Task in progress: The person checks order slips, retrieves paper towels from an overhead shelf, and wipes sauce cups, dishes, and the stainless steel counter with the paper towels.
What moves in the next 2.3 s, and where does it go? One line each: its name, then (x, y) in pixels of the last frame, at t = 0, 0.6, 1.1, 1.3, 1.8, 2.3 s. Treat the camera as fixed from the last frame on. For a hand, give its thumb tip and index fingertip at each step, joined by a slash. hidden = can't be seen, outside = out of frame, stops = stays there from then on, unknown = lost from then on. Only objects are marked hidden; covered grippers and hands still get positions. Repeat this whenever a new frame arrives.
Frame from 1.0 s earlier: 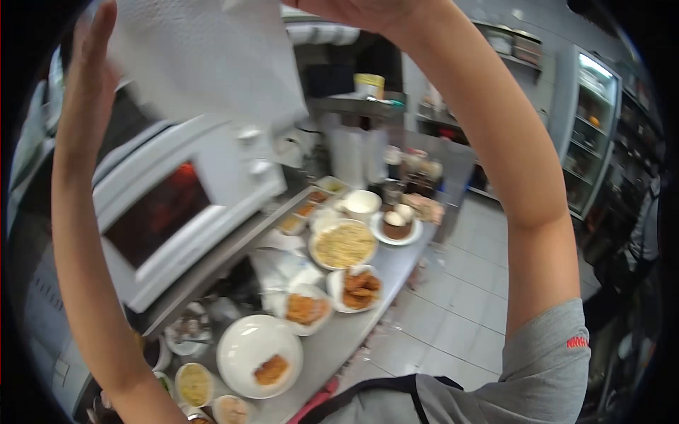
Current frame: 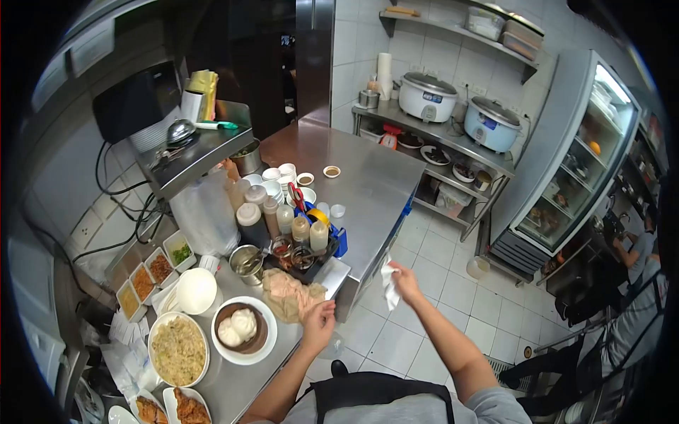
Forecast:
white paper towel: (389, 284) (368, 187) (325, 191) (336, 196) (355, 193) (365, 174)
small clear plastic cup: (337, 213) (337, 213) (340, 190) (347, 191) stops
left hand: (333, 317)/(335, 305) (318, 303)/(317, 298) (318, 310)/(304, 299) (317, 310)/(303, 298) (316, 310)/(300, 298) (316, 317)/(303, 307)
right hand: (392, 275)/(386, 266) (359, 193)/(360, 182) (321, 203)/(311, 196) (334, 202)/(322, 198) (353, 197)/(342, 193) (359, 180)/(354, 172)

